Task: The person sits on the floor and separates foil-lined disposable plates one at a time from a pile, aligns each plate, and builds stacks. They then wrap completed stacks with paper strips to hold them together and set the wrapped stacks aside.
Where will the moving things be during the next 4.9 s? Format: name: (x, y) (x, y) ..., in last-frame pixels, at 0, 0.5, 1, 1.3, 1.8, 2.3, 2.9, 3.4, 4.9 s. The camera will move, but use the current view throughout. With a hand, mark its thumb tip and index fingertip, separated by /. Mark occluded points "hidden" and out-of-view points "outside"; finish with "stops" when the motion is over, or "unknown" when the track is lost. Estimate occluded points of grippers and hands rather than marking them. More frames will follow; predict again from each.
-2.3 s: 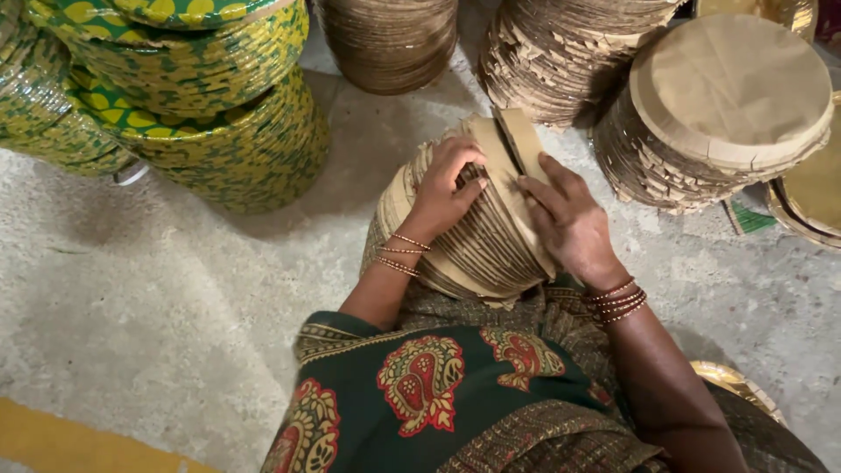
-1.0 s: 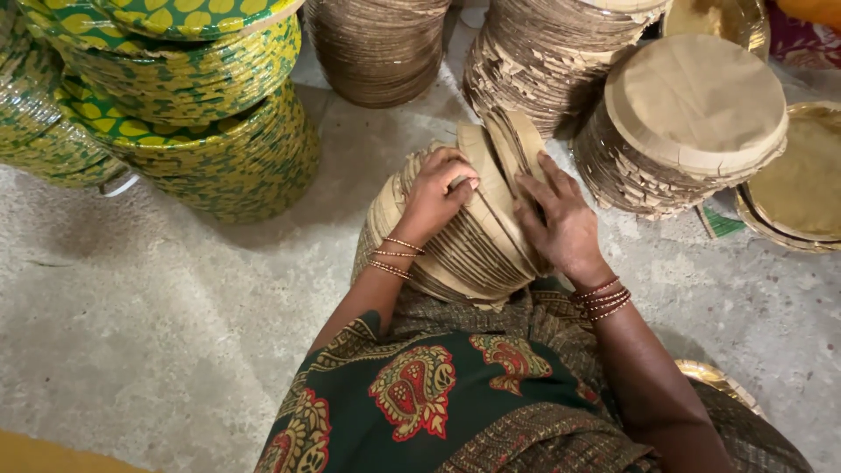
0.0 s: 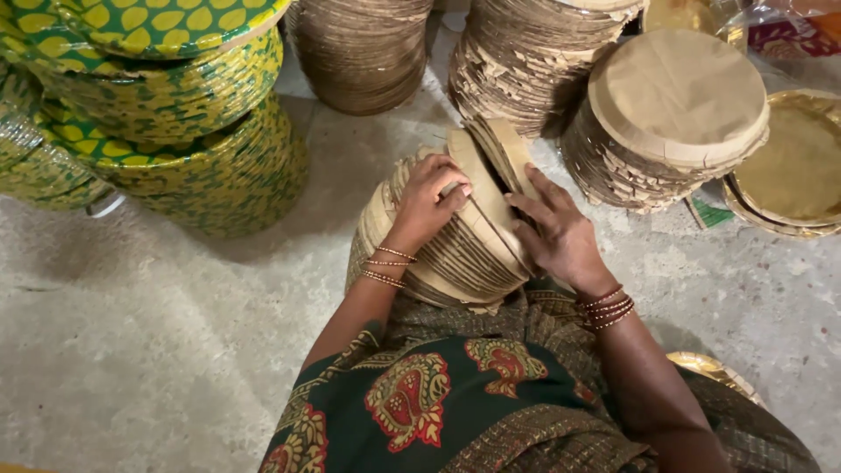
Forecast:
short stack of brown paper plates: (440, 234) (445, 236) (467, 230) (469, 228) (481, 225) stops
tan paper plate with grey stripes: (513, 177) (519, 175) (569, 175) (720, 163) (630, 224) (609, 250) stops
thin gold foil plate layer: hidden hidden (569, 175) (720, 163) (633, 225) (633, 260) stops
left hand: (469, 192)/(465, 183) (465, 194)/(464, 157) (454, 187)/(455, 165) (450, 189)/(451, 171) (601, 284)/(559, 201) (588, 313)/(570, 226) (598, 309)/(580, 232) (575, 297)/(573, 229) (558, 288)/(569, 220)
right hand: (511, 228)/(513, 198) (513, 233)/(525, 188) (620, 201)/(639, 163) (791, 228)/outside (647, 305)/(671, 284) (588, 260)/(596, 253) (612, 272)/(599, 279) (605, 275)/(585, 284) (578, 277)/(569, 279)

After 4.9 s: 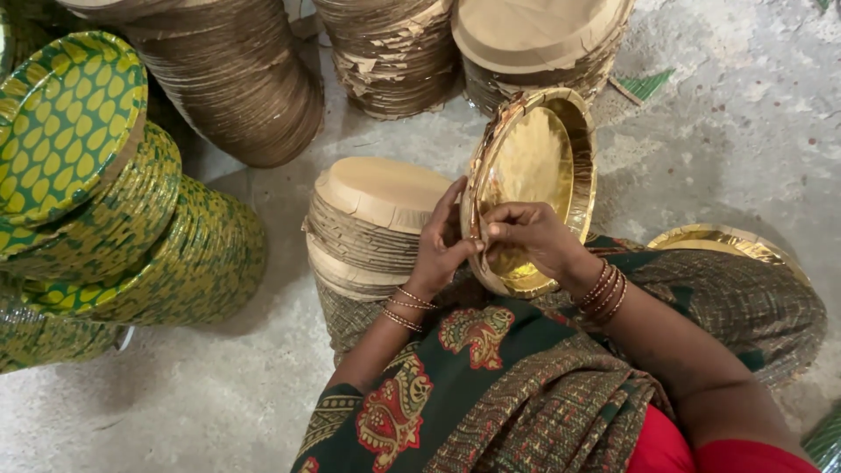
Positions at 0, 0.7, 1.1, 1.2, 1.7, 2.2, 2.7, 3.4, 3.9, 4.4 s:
tan paper plate with grey stripes: (513, 193) (511, 193) (512, 192) (512, 194) (510, 196) (510, 196) (509, 195) (506, 194) (493, 195) (493, 192)
thin gold foil plate layer: (534, 189) (532, 189) (533, 190) (533, 191) (530, 193) (530, 193) (529, 192) (525, 189) (509, 188) (513, 184)
left hand: (477, 246)/(461, 179) (471, 245)/(459, 178) (473, 246)/(460, 178) (472, 246)/(460, 179) (475, 246)/(458, 180) (475, 247)/(460, 180) (473, 244)/(459, 177) (473, 238)/(455, 176) (466, 220)/(441, 172) (479, 226)/(441, 167)
right hand: (492, 227)/(487, 232) (489, 231)/(482, 232) (489, 232)/(483, 232) (490, 231)/(483, 232) (488, 235)/(480, 233) (491, 232)/(484, 235) (489, 228)/(482, 232) (489, 231)/(479, 232) (478, 237)/(475, 234) (481, 229)/(476, 231)

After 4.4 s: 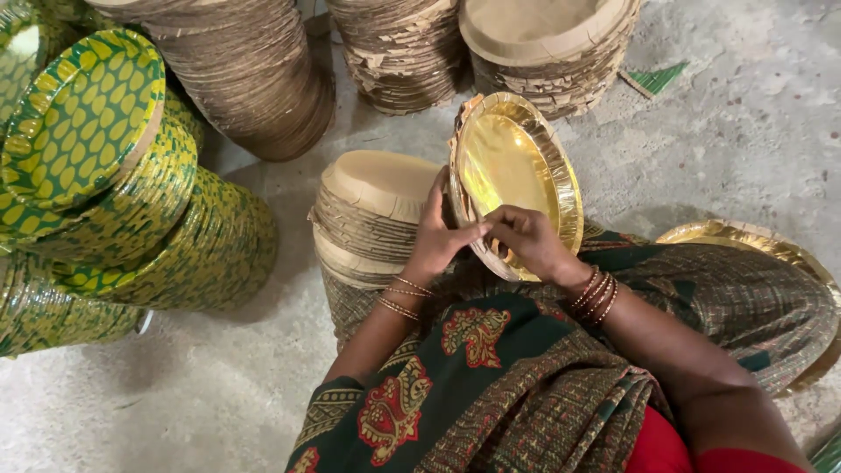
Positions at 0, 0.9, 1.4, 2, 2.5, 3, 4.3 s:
thin gold foil plate layer: (519, 184) (526, 186) (521, 183) (532, 193) (538, 188) (603, 185) hidden
left hand: (484, 226)/(448, 167) (483, 233)/(456, 170) (477, 202)/(452, 160) (467, 206)/(454, 178) (480, 209)/(462, 178) (444, 196)/(434, 181) (440, 197)/(429, 173)
right hand: (486, 229)/(482, 231) (491, 214)/(494, 205) (491, 224)/(491, 222) (514, 252)/(513, 250) (491, 189)/(499, 185) (651, 212)/(651, 204) (747, 376)/(789, 355)

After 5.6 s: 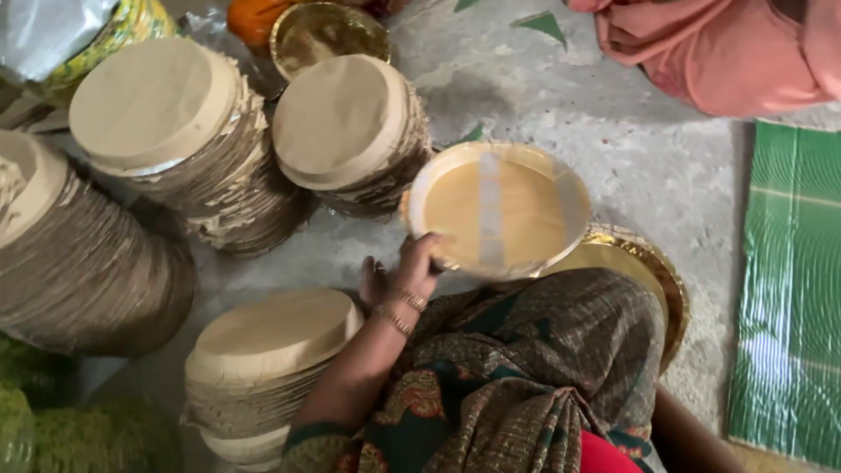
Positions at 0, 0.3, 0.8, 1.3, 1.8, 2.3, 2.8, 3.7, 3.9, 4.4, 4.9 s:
tan paper plate with grey stripes: (497, 210) (531, 110) (490, 72) (490, 72) (490, 84) (498, 40) (448, 247) hidden hidden hidden hidden
small stack of gold foil plates: hidden hidden hidden hidden hidden (475, 81) (475, 81) (461, 246) (460, 242) (467, 209) (472, 42)
left hand: (441, 234)/(441, 224) (484, 128)/(465, 132) (459, 227)/(449, 216) (433, 311)/(432, 306) (428, 309)/(427, 306) (429, 306)/(427, 305) (397, 287)/(398, 278) (398, 278)/(402, 268) (396, 278)/(403, 267) (407, 282)/(418, 274) (412, 275)/(419, 268)
right hand: (616, 354)/(618, 340) (578, 271)/(581, 262) (592, 251)/(598, 250) (485, 150)/(492, 136) (480, 146)/(485, 140) (499, 73)/(506, 63) (452, 241)/(447, 243) (440, 302)/(441, 290) (439, 318)/(440, 293) (483, 227)/(483, 218) (477, 96)/(466, 83)

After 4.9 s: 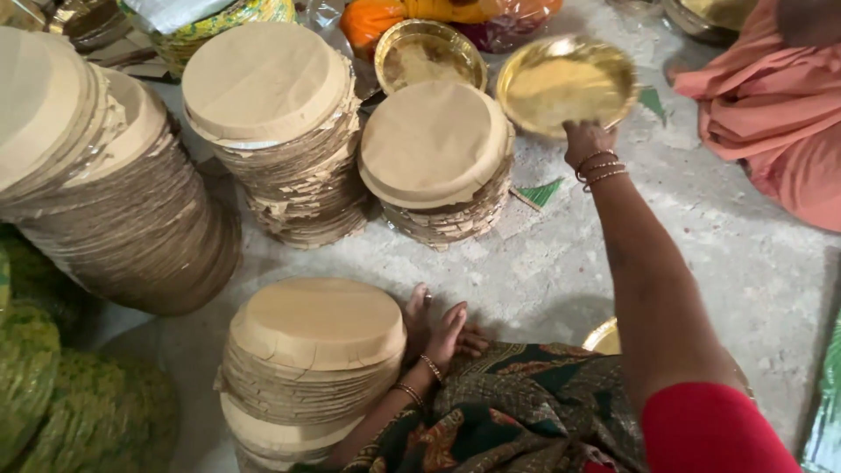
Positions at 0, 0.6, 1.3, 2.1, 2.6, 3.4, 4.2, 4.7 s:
short stack of brown paper plates: (315, 364) (315, 364) (297, 368) (298, 370) (304, 369) (308, 370) (321, 358) (302, 347)
bunch of gold foil plates: hidden hidden hidden (287, 309) (278, 326) (277, 329) (351, 267) (446, 232)
foil-lined plate with grey patches: hidden hidden hidden hidden hidden hidden (351, 267) (446, 232)
left hand: (460, 312)/(465, 304) (510, 353)/(507, 337) (269, 358)/(249, 340) (280, 363)/(264, 334) (284, 362)/(265, 331) (279, 361)/(274, 350) (277, 367)/(249, 343) (369, 371)/(328, 320)
right hand: (570, 146)/(561, 129) (459, 294)/(453, 279) (311, 341)/(294, 334) (315, 328)/(291, 319) (302, 343)/(286, 330) (316, 362)/(291, 341) (400, 242)/(394, 209) (519, 266)/(529, 249)

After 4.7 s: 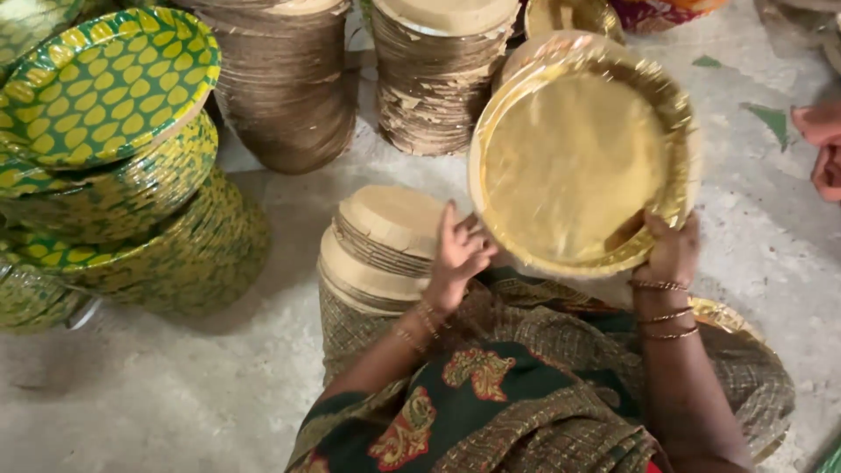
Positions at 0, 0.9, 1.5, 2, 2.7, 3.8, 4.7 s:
bunch of gold foil plates: (583, 158) (534, 208) (538, 211) stops
foil-lined plate with grey patches: (583, 158) (539, 209) stops
left hand: (483, 252)/(453, 198) (500, 218)/(477, 188) (511, 234)/(487, 188) (511, 241)/(491, 188) (504, 242)/(490, 188) stops
right hand: (650, 209)/(666, 197) (498, 265)/(510, 248) (524, 251)/(515, 258) (526, 250)/(518, 262) (524, 246)/(515, 263) (507, 270)/(498, 259) (510, 252)/(502, 260)

